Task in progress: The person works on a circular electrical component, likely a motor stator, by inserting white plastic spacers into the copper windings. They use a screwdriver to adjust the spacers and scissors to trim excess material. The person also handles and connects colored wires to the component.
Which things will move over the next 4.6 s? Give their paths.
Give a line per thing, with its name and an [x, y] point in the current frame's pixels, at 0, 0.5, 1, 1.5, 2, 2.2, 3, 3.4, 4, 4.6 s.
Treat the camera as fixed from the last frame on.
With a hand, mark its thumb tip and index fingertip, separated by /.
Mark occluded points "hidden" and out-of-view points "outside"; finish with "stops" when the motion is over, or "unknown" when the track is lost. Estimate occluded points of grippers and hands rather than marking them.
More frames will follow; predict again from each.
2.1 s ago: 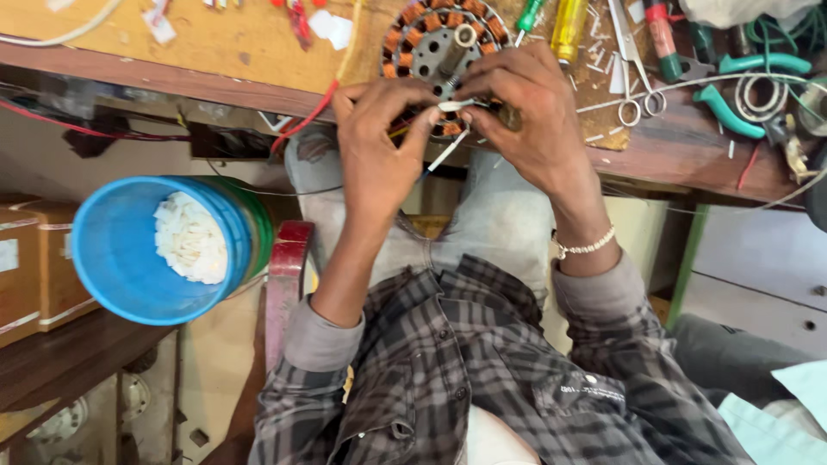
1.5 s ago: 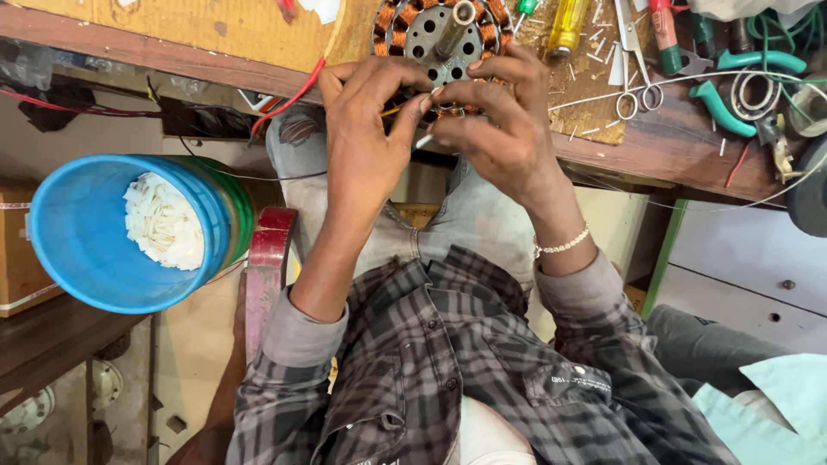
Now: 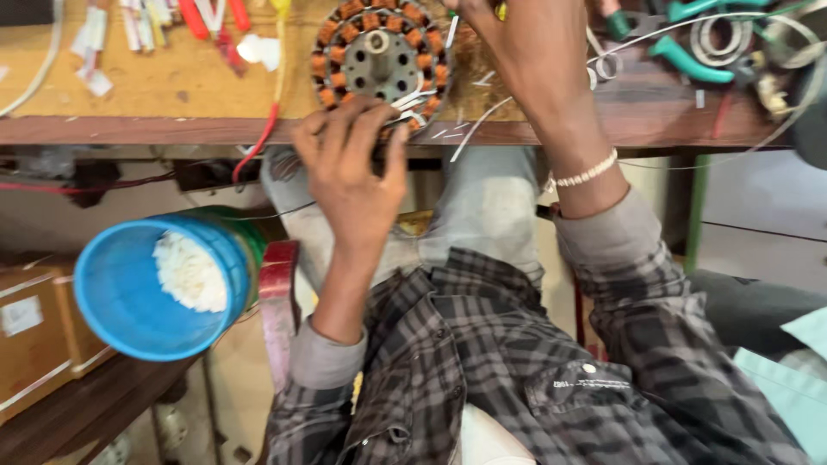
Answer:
copper-wound motor stator: [381, 67] [381, 69] [380, 78] [380, 77] [380, 77] [380, 76] [381, 82] [380, 78] [378, 73] [365, 75]
green-handled screwdriver: [478, 25] [507, 42] [508, 153] [506, 158] [504, 151] [506, 152] [484, 146] [488, 159] [547, 58] hidden
left hand: [396, 132]/[386, 114] [417, 127]/[414, 107] [415, 122]/[406, 113] [419, 122]/[407, 113] [418, 118]/[407, 111] [417, 121]/[407, 113] [418, 121]/[415, 104] [418, 121]/[415, 104] [402, 150]/[384, 97] [391, 135]/[382, 124]

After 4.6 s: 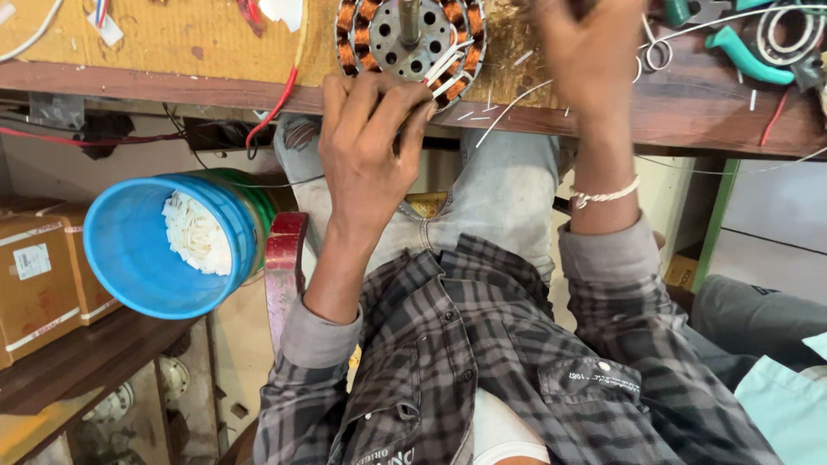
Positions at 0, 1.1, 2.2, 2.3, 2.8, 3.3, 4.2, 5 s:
copper-wound motor stator: [410, 39] [418, 31] [401, 53] [399, 56] [399, 55] [403, 56] [407, 53] [416, 37]
colored wires with white sleeves: [438, 75] [447, 65] [425, 93] [424, 96] [423, 96] [424, 97] [422, 93] [433, 82]
left hand: [428, 108]/[421, 94] [419, 101]/[428, 74] [412, 108]/[405, 91] [415, 110]/[402, 94] [424, 109]/[406, 102] [427, 107]/[405, 98] [402, 108]/[397, 91] [402, 99]/[408, 90]

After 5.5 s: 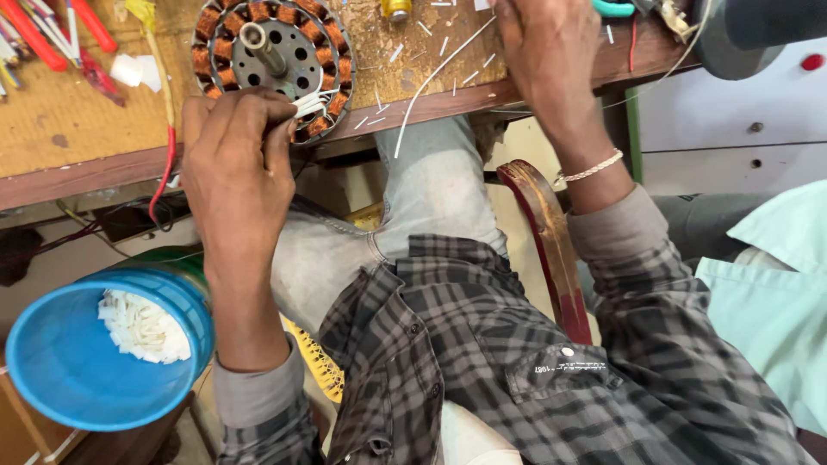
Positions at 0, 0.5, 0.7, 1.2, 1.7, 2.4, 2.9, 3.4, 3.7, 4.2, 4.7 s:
copper-wound motor stator: [273, 65] [272, 70] [266, 67] [268, 64] [248, 68] [251, 80] [245, 83] [258, 87] [249, 90] [251, 89] [238, 87]
colored wires with white sleeves: [308, 106] [308, 105] [304, 101] [307, 100] [293, 107] [295, 113] [283, 115] [276, 121] [287, 121] [292, 120] [281, 124]
small white insulation paper piece: [482, 4] [482, 4] [423, 25] [414, 33] [263, 83] [272, 101] hidden hidden hidden hidden hidden
left hand: [281, 129]/[280, 120] [285, 127]/[278, 118] [283, 125]/[278, 117] [291, 122]/[279, 114] [269, 129]/[262, 85] [263, 146]/[269, 104] [254, 137]/[251, 104] [261, 144]/[236, 94] [271, 139]/[258, 94] [270, 145]/[269, 127] [289, 142]/[268, 126]

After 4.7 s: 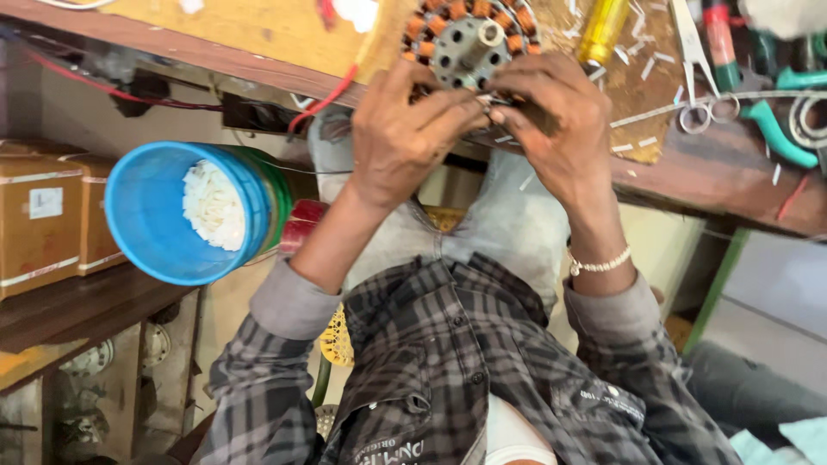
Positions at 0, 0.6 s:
left hand: [484, 119]/[478, 98] [468, 125]/[468, 104]

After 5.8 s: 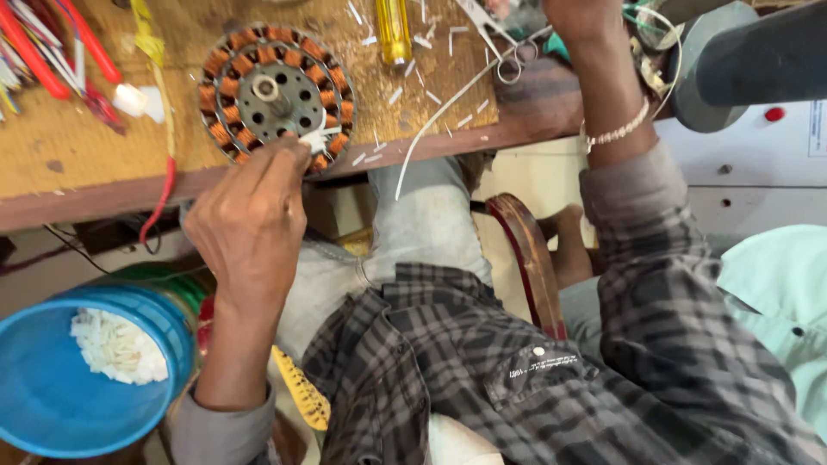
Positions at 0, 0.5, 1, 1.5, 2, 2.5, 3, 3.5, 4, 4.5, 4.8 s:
copper-wound motor stator: [275, 101] [281, 109] [256, 111] [256, 111] [256, 111] [256, 111] [256, 111] [256, 111] [274, 115] stops
colored wires with white sleeves: [314, 139] [314, 151] [273, 163] [273, 163] [273, 163] [273, 163] [273, 163] [273, 163] [290, 160] [287, 158] [301, 152]
clear plastic packet of cable ties: hidden hidden [489, 21] [517, 54] [522, 67] [527, 32] [512, 32] [496, 31] [491, 42] [484, 59] [484, 59]
white cable tie: hidden hidden hidden hidden hidden [452, 68] [473, 73] [395, 103] stops
left hand: [301, 161]/[297, 156] [297, 173]/[302, 159] [316, 177]/[317, 154] [475, 83]/[462, 41] [484, 89]/[481, 58] [431, 98]/[401, 45] [439, 90]/[438, 84] [360, 173]/[345, 162] [277, 190]/[264, 167] [282, 181]/[265, 169] [293, 172]/[279, 169]

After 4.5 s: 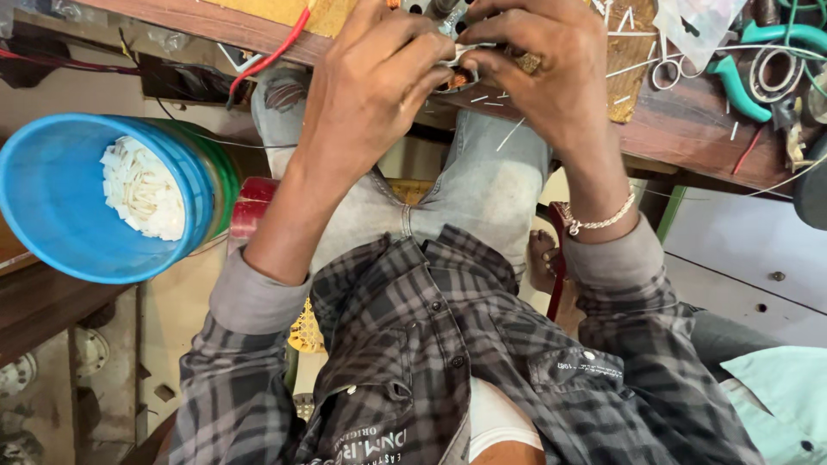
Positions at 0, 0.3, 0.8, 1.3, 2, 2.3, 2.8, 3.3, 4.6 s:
copper-wound motor stator: [442, 19] [440, 22] [438, 8] [442, 33] [436, 11] [438, 4] [424, 7] [428, 10] outside
colored wires with white sleeves: [452, 57] [468, 57] [472, 42] [476, 44] [472, 46] [474, 42] [459, 46] [465, 45] [480, 37]
white cable tie: hidden hidden hidden hidden [512, 92] [496, 84] [487, 109] [526, 84] [465, 84]
left hand: [435, 79]/[434, 56] [447, 75]/[443, 63] [453, 61]/[446, 54] [452, 64]/[453, 50] [454, 59]/[467, 14] [451, 60]/[456, 44] [448, 61]/[444, 54] [453, 64]/[451, 49] [453, 63]/[464, 42]
right hand: [468, 58]/[474, 34] [515, 58]/[519, 50] unknown

